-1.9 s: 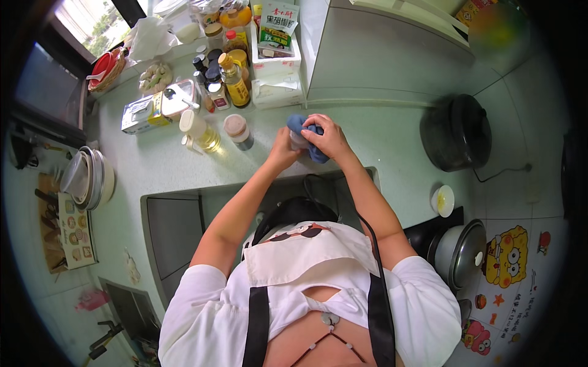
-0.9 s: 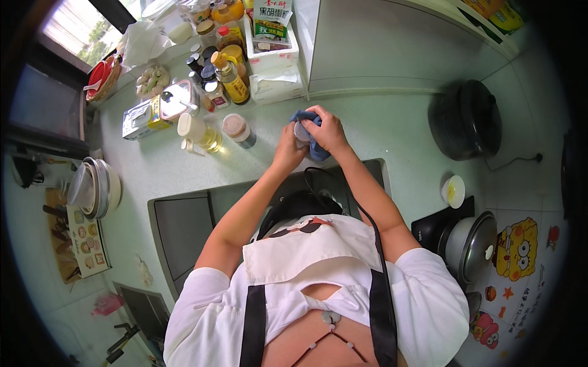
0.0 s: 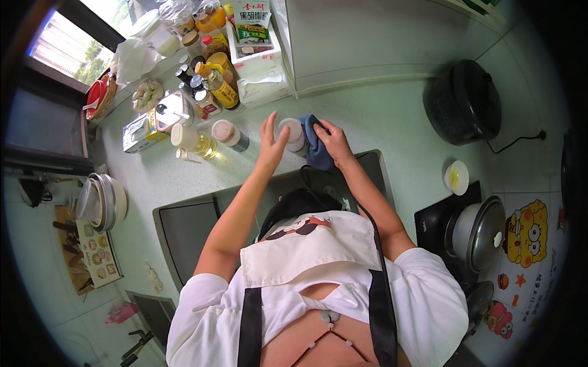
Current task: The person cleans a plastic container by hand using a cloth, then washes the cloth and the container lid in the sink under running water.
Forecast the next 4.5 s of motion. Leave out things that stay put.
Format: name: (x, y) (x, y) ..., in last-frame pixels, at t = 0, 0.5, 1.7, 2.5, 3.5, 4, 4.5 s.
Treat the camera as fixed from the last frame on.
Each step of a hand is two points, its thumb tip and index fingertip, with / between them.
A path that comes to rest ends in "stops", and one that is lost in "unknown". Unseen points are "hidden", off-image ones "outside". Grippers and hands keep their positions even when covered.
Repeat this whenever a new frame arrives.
blue cloth: (315, 145) (314, 150) (316, 149) (304, 154) (291, 149) (315, 150) (358, 138)
seasoning jar with pale pink lid: (292, 135) (291, 133) (292, 134) (287, 137) (251, 128) (249, 124) hidden
left hand: (290, 132)/(275, 116) (286, 123)/(287, 117) (288, 125)/(286, 112) (285, 128)/(289, 114) (255, 133)/(240, 112) (255, 133)/(235, 106) (271, 97)/(268, 81)
right hand: (314, 127)/(312, 122) (312, 133)/(314, 126) (310, 142)/(310, 128) (298, 145)/(297, 128) (292, 151)/(284, 133) (322, 149)/(310, 144) (359, 129)/(353, 115)

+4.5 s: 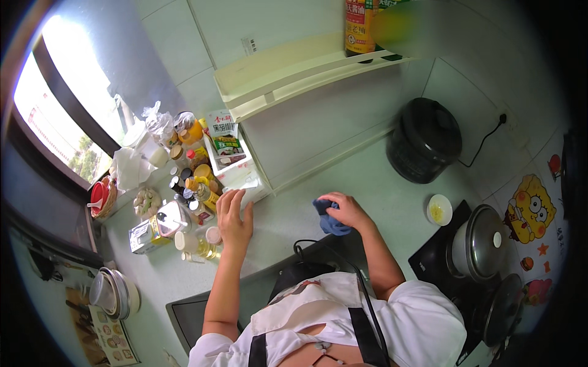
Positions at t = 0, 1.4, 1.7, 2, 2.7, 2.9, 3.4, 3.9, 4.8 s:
blue cloth: (331, 217) (401, 131) (401, 125) (402, 130) (396, 135) (383, 142) (284, 190) (182, 234) (183, 200)
sauce bottle with orange label and black cap: (359, 28) (349, 8) (347, 9) (349, 9) (358, 20) stops
left hand: (248, 204)/(242, 192) (366, 24)/outside (367, 21)/(339, 0) (368, 24)/(340, 6) (316, 82)/(299, 49) (238, 149)/(215, 127) (171, 213)/(154, 204) (131, 253)/(121, 246) (131, 224)/(122, 214)
right hand: (330, 210)/(321, 199) (404, 121)/(402, 114) (405, 116)/(402, 109) (406, 119)/(404, 111) (400, 123)/(396, 115) (388, 126)/(383, 121) (280, 179)/(277, 169) (176, 222)/(179, 210) (187, 180)/(177, 175)

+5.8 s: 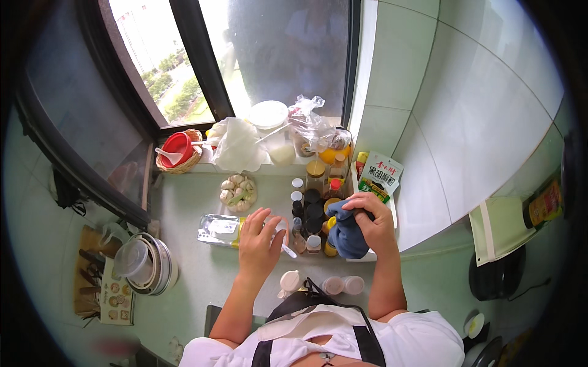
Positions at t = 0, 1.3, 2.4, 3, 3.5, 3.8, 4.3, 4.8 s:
blue cloth: (348, 228) (344, 264) (342, 282) (316, 296) (271, 287) (239, 274) (219, 261) (226, 252)
left hand: (281, 233)/(279, 220) (281, 272)/(276, 261) (266, 287)/(258, 277) (253, 313)/(244, 305) (215, 295)/(209, 287) (188, 271)/(183, 262) (175, 258)/(169, 249) (176, 249)/(170, 239)
right hand: (359, 214)/(350, 208) (351, 247)/(349, 236) (347, 261)/(345, 254) (317, 281)/(321, 271) (278, 273)/(277, 267) (244, 260)/(245, 255) (219, 242)/(220, 236) (228, 235)/(229, 229)

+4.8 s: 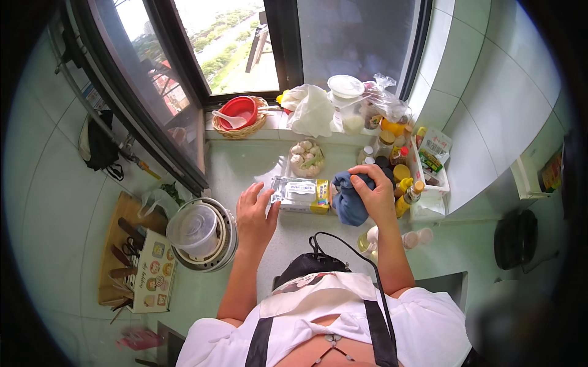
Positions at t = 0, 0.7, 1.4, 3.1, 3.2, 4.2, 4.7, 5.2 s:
blue cloth: (350, 197) (354, 195) (355, 204) (343, 147) (343, 145) (336, 141) (347, 143) (347, 141)
left hand: (277, 204)/(272, 193) (272, 194)/(268, 182) (274, 199)/(270, 191) (281, 170)/(278, 164) (282, 171)/(280, 165) (283, 164)/(283, 155) (282, 167)/(281, 160) (282, 167)/(282, 160)
right hand: (355, 179)/(355, 173) (362, 179)/(362, 170) (357, 186)/(358, 183) (348, 119)/(350, 127) (349, 119)/(351, 127) (342, 118)/(340, 122) (350, 119)/(353, 122) (354, 114)/(350, 118)

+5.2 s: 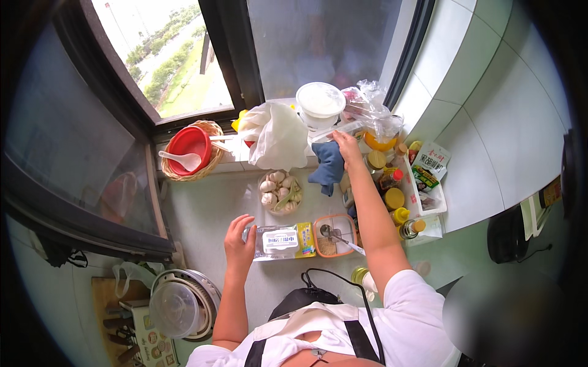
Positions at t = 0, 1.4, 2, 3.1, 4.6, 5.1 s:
blue cloth: (327, 166) (321, 152) (319, 145) (323, 140) (324, 139) (336, 165)
round clear plastic container with lid: (320, 102) (321, 101) (321, 102) (322, 90) (318, 92) (314, 113)
right hand: (334, 131)/(329, 135) (332, 113)/(327, 121) (329, 111)/(325, 116) (336, 106)/(331, 108) (338, 108)/(336, 110) (348, 127)/(344, 131)

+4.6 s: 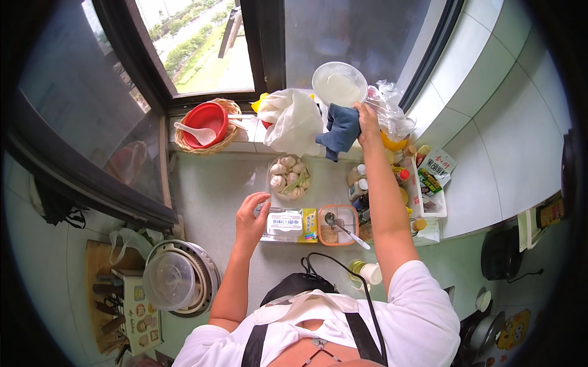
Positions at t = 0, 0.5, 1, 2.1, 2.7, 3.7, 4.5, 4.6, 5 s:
blue cloth: (339, 130) (349, 155) (335, 236) (334, 279) (333, 292) (320, 311) (331, 298) stops
round clear plastic container with lid: (339, 85) (335, 102) (303, 188) (297, 239) (299, 255) (285, 279) (287, 266) stops
right hand: (356, 103)/(354, 105) (364, 121)/(360, 124) (341, 195)/(334, 197) (335, 246)/(327, 246) (335, 261)/(328, 260) (318, 286)/(316, 287) (332, 269)/(326, 271) (334, 266)/(328, 268) (324, 266)/(320, 266)

